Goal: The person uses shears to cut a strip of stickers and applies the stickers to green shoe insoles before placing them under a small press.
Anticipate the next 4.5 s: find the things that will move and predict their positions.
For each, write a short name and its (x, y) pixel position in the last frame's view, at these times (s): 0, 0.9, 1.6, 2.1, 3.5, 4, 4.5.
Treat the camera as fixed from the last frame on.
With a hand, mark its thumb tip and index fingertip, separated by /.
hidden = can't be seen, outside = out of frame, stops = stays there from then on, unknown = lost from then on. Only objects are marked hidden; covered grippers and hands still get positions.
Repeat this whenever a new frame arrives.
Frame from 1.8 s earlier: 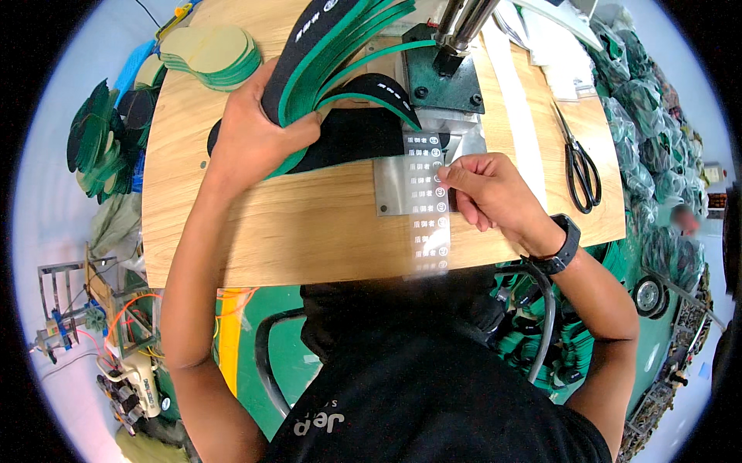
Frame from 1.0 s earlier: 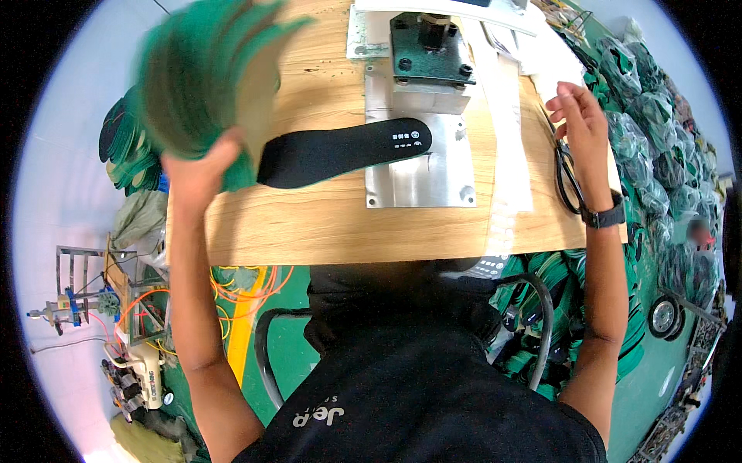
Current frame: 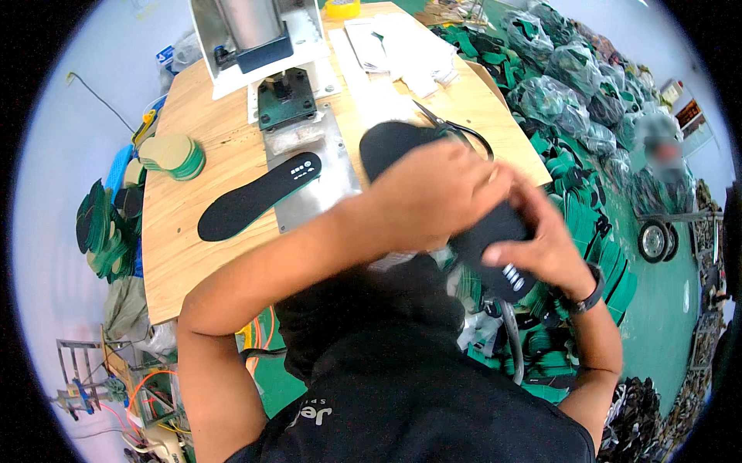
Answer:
black shears: (452, 130) (448, 131) (407, 239) (362, 302) (370, 290) (368, 304) (383, 289)
stack of green and black insoles: (452, 208) (507, 134) stops
single black insole: (259, 197) (260, 202) (263, 241) (274, 263) (278, 264) stops
left hand: (465, 215)/(500, 174) (262, 223)/(256, 198) (283, 247)/(274, 214) (298, 268)/(295, 236) stops
right hand: (491, 256)/(500, 166) (448, 129)/(454, 112) (385, 199)/(379, 163) (339, 279)/(328, 259) (347, 268)/(337, 247) (346, 274)/(333, 252) (355, 263)/(346, 241)

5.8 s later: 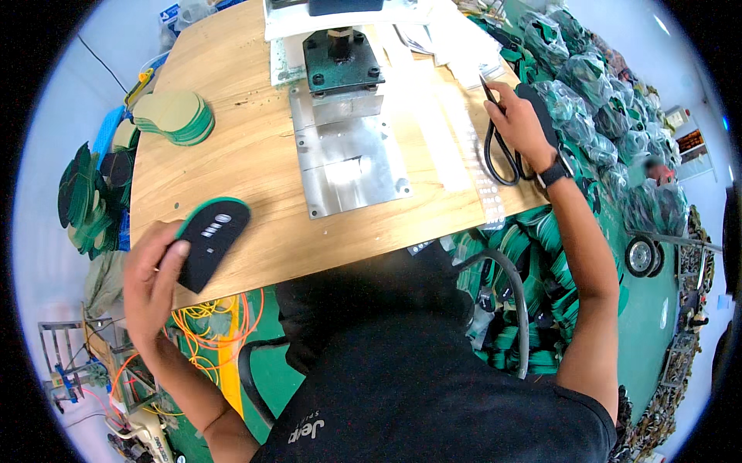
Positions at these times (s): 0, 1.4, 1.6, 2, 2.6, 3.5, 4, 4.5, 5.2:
black shears: (502, 137) (492, 121) stops
stack of green and black insoles: (174, 117) (169, 123) (172, 118) (177, 148) (201, 253) (306, 273) (306, 225) (303, 212) (306, 219)
left hand: (183, 249)/(183, 234) (168, 112)/(166, 122) (175, 115)/(173, 123) (178, 147)/(165, 141) (222, 289)/(188, 253) (265, 296)/(277, 251) (255, 280)/(241, 206) (255, 260)/(224, 203) (259, 264)/(230, 217)
right hand: (490, 102)/(492, 86) (540, 152)/(567, 137) (526, 134)/(552, 126) (414, 206)/(404, 164) (230, 277)/(226, 264) (541, 189)/(456, 137) (342, 249)/(311, 190) (373, 217)/(366, 160) (355, 224)/(354, 159)

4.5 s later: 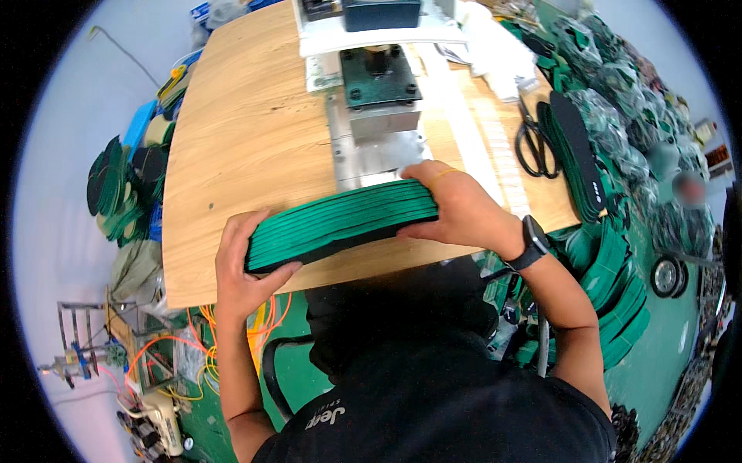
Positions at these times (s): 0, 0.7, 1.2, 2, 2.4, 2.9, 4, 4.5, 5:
clear sticker strip: (502, 162) (502, 162) (502, 162) (502, 162) (502, 162) (502, 162) (502, 162) (515, 207) (437, 237)
stack of green and black insoles: (342, 222) (344, 229) (341, 220) (341, 226) (341, 224) (340, 220) (315, 166) stops
left hand: (291, 265)/(264, 209) (295, 268)/(270, 222) (285, 253)/(249, 206) (256, 243)/(256, 199) (286, 275)/(230, 193) (284, 272)/(236, 192) (265, 208)/(227, 141) (219, 241)/(207, 211) (436, 234)/(443, 239)
right hand: (410, 231)/(406, 174) (393, 238)/(395, 174) (408, 227)/(411, 175) (428, 220)/(434, 157) (426, 238)/(427, 175) (425, 234)/(423, 165) (393, 163)/(405, 126) (512, 179)/(515, 163) (474, 273)/(469, 255)

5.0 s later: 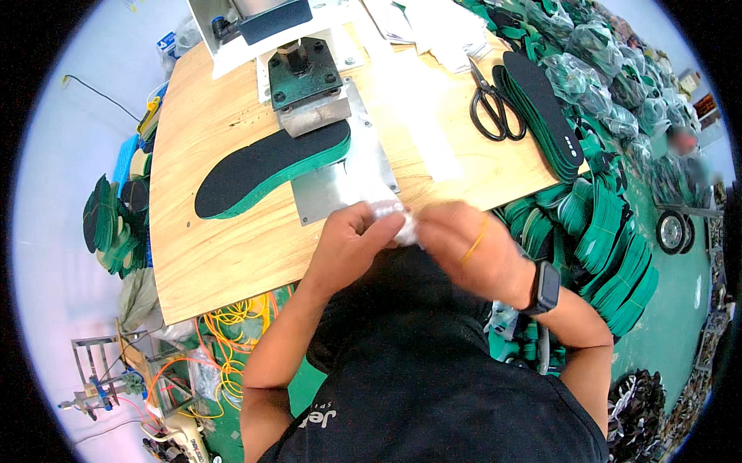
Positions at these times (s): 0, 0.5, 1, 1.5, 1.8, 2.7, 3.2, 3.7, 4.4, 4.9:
clear sticker strip: (388, 215) (379, 231) (370, 214) (338, 218) (344, 217) (382, 271) (424, 275) (344, 261) (337, 190) (341, 188)
black shears: (493, 104) (493, 104) (491, 99) (444, 226) (438, 266) (446, 281) (487, 129) stops
left hand: (393, 213)/(404, 218) (379, 243)/(395, 252) (364, 225)/(372, 237) (335, 230)/(346, 230) (341, 230)/(353, 235) (390, 265)/(390, 270) (412, 285)/(415, 280) (326, 245)/(346, 238) (279, 156)/(263, 121) (298, 168)/(282, 132)
right hand: (435, 249)/(423, 230) (381, 218)/(377, 212) (497, 119)/(512, 111) (449, 278)/(442, 194) (456, 325)/(423, 247) (450, 327)/(437, 270) (491, 145)/(504, 119) (353, 277)/(356, 267) (340, 158)/(341, 177) (342, 149)/(339, 163)

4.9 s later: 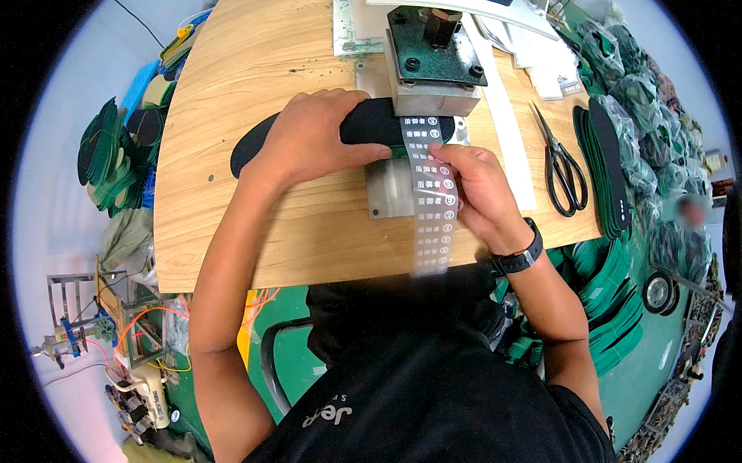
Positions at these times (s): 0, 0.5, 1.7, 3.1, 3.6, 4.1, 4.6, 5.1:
clear sticker strip: (431, 193) (435, 198) (433, 194) (448, 191) (439, 191) (436, 197) stops
left hand: (375, 150)/(361, 101) (375, 154)/(366, 102) (326, 122)/(324, 124) (322, 110)/(326, 104) (327, 114)/(328, 111) (374, 155)/(361, 108) (324, 110)/(328, 107) (336, 120)/(334, 106)
right hand: (437, 147)/(429, 161) (435, 145)/(431, 161) (440, 150)/(435, 167) (453, 143)/(445, 155) (443, 149)/(438, 168) (446, 145)/(438, 162) (438, 147)/(435, 163) (438, 151)/(433, 172)

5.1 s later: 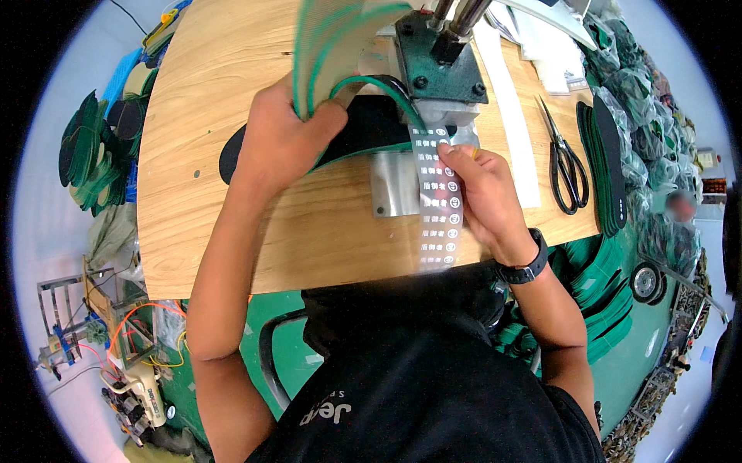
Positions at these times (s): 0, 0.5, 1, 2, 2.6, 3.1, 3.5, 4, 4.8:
clear sticker strip: (438, 197) (439, 197) (444, 190) (436, 197) (433, 189) (432, 200) (458, 213) (434, 193) (431, 205)
left hand: (337, 110)/(334, 93) (376, 149)/(359, 102) (322, 99)/(319, 96) (362, 140)/(363, 80) (319, 100)/(310, 99) (365, 141)/(360, 81) (352, 128)/(347, 90) (321, 112)/(328, 80) (357, 144)/(354, 66)
right hand: (446, 145)/(440, 167) (457, 141)/(443, 167) (454, 142)/(446, 156) (442, 145)/(438, 166) (441, 141)/(435, 166) (443, 141)/(437, 168) (478, 146)/(469, 163) (442, 141)/(437, 165) (440, 147)/(438, 171)

